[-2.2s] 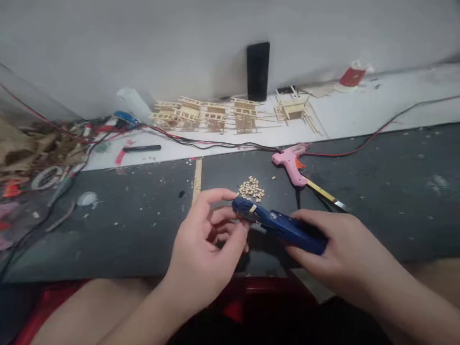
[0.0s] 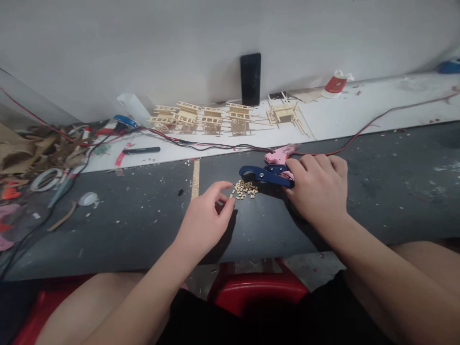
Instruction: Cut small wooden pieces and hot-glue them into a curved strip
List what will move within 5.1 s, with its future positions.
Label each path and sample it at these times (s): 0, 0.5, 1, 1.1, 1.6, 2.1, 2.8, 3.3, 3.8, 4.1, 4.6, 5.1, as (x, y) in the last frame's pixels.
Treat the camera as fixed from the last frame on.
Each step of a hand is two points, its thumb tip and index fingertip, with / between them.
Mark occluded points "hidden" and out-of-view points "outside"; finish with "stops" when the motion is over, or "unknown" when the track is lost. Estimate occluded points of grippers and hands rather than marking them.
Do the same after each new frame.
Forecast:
blue hand cutter: (272, 175) (273, 207) (270, 216) (270, 217) (272, 219) (273, 220) (273, 220) (265, 219) (260, 215) (259, 215) (259, 212) (261, 211)
small thin wooden stick: (232, 196) (230, 199) (239, 203) (239, 204) (241, 205) (243, 206) (243, 206) (239, 205) (237, 206) (236, 206) (237, 205) (238, 203)
left hand: (232, 199)/(234, 188) (231, 204)/(231, 185) (236, 212)/(240, 192) (237, 212)/(241, 192) (236, 215)/(241, 197) (239, 215)/(244, 197) (241, 215)/(245, 198) (236, 214)/(245, 201) (236, 212)/(241, 203) (236, 215)/(242, 205) (241, 214)/(242, 202) (243, 214)/(242, 201)
right hand: (287, 173)/(288, 168) (271, 219)/(275, 217) (268, 230)/(273, 229) (268, 229)/(274, 230) (274, 223)/(273, 222) (276, 224)/(273, 220) (279, 227)/(277, 225) (272, 228)/(279, 235) (269, 226)/(281, 236) (266, 225)/(280, 236) (260, 222)/(276, 234) (259, 220)/(274, 230)

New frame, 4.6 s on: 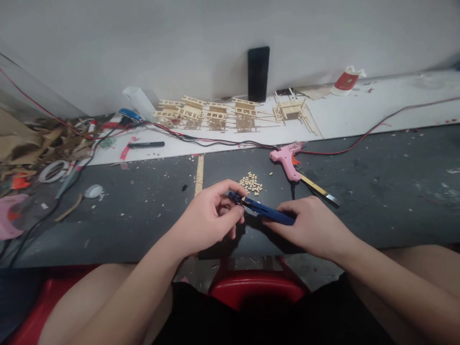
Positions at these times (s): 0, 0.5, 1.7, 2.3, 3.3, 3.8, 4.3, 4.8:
small thin wooden stick: (242, 201) (244, 200) (242, 197) (237, 201) (234, 204) (235, 203) (235, 202) (231, 204)
left hand: (246, 211)/(247, 199) (249, 211)/(247, 198) (247, 204)/(245, 195) (241, 207)/(239, 199) (238, 212)/(237, 202) (240, 211)/(237, 202) (240, 211)/(238, 202) (235, 207)/(233, 202)
right hand: (265, 219)/(280, 232) (263, 218)/(278, 228) (262, 216)/(273, 224) (261, 226)/(276, 225) (261, 224)/(273, 222) (260, 220)/(274, 224) (259, 221)/(273, 222) (268, 223)/(279, 218)

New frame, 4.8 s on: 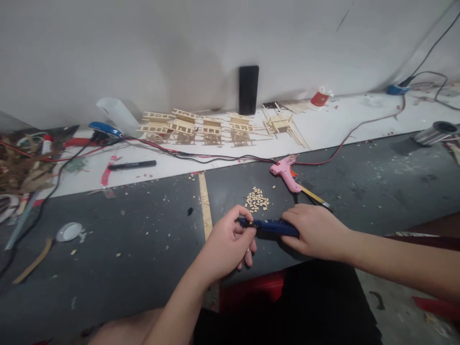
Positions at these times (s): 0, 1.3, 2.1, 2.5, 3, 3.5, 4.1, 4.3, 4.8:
blue hand cutter: (272, 227) (299, 179) (312, 238) (309, 241) (316, 250) stops
small thin wooden stick: (250, 225) (242, 215) (273, 244) (277, 240) (286, 251) (291, 249) (290, 246) stops
left hand: (256, 228)/(252, 223) (243, 217)/(246, 209) (279, 252)/(276, 228) (280, 249)/(282, 228) (292, 259)/(295, 248) (299, 266)/(301, 248) (296, 260)/(299, 242) (295, 256)/(299, 242) (292, 258)/(297, 243)
right hand: (280, 234)/(290, 229) (309, 191)/(313, 179) (325, 256)/(310, 244) (323, 254)/(304, 241) (333, 255)/(313, 243) (332, 255)/(314, 243) (333, 252)/(314, 236) (330, 250)/(311, 236) (331, 249)/(312, 241)

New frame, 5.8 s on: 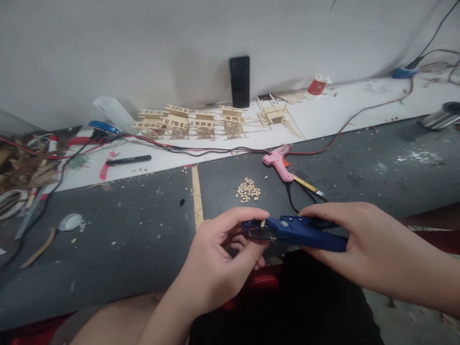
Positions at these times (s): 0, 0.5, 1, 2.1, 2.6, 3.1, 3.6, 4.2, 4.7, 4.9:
blue hand cutter: (295, 232) (293, 230) (292, 231) (291, 231) (290, 230) (276, 223) (264, 222) (262, 219) stops
small thin wooden stick: (262, 225) (261, 224) (260, 224) (259, 225) (259, 223) (252, 218) (243, 217) (243, 216) (244, 218) (244, 213)
left hand: (266, 237)/(269, 219) (263, 240)/(268, 219) (260, 236)/(266, 219) (259, 231)/(267, 221) (261, 231)/(267, 220) (255, 229)/(259, 215) (246, 224)/(247, 214) (246, 222)/(247, 212) (245, 223)/(247, 214) (244, 218)/(245, 211)
right hand: (308, 235)/(295, 233) (299, 241)/(297, 240) (302, 239)/(298, 240) (306, 237)/(293, 231) (305, 234)/(292, 231) (289, 230)/(288, 234) (278, 226)/(282, 231) (265, 225)/(284, 229) (271, 225)/(281, 226) (273, 223)/(282, 226)

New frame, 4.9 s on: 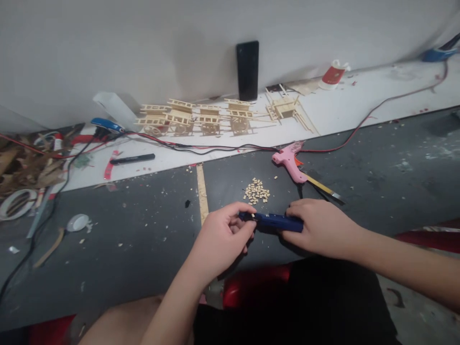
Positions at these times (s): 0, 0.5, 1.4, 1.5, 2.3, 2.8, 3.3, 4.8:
blue hand cutter: (272, 221) (280, 214) (289, 201) (284, 201) (308, 236) (309, 239) hidden (292, 228)
small thin wooden stick: (253, 218) (250, 210) (243, 222) (241, 219) (277, 230) (280, 233) (281, 233) (272, 225)
left hand: (253, 223)/(255, 215) (254, 213)/(251, 214) (243, 205)/(244, 197) (243, 210)/(244, 204) (276, 237)/(281, 220) (284, 241)/(289, 234) (282, 242)/(283, 233) (277, 230)/(274, 223)
right hand: (284, 228)/(294, 231) (286, 222)/(302, 222) (294, 216)/(307, 223) (289, 217)/(297, 220) (313, 241)/(310, 240) (317, 240)/(317, 246) unknown

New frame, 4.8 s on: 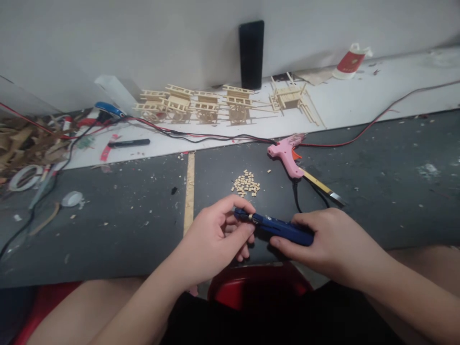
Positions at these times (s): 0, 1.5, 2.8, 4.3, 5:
blue hand cutter: (276, 226) (273, 173) (289, 229) hidden (297, 241)
small thin wooden stick: (250, 218) (231, 194) (258, 221) (262, 233) (262, 234)
left hand: (255, 225)/(253, 217) (237, 192)/(235, 183) (252, 227)/(260, 211) (267, 251)/(270, 226) (267, 257)/(269, 229)
right hand: (272, 235)/(308, 250) (292, 173)/(296, 169) (296, 241)/(284, 231) unknown

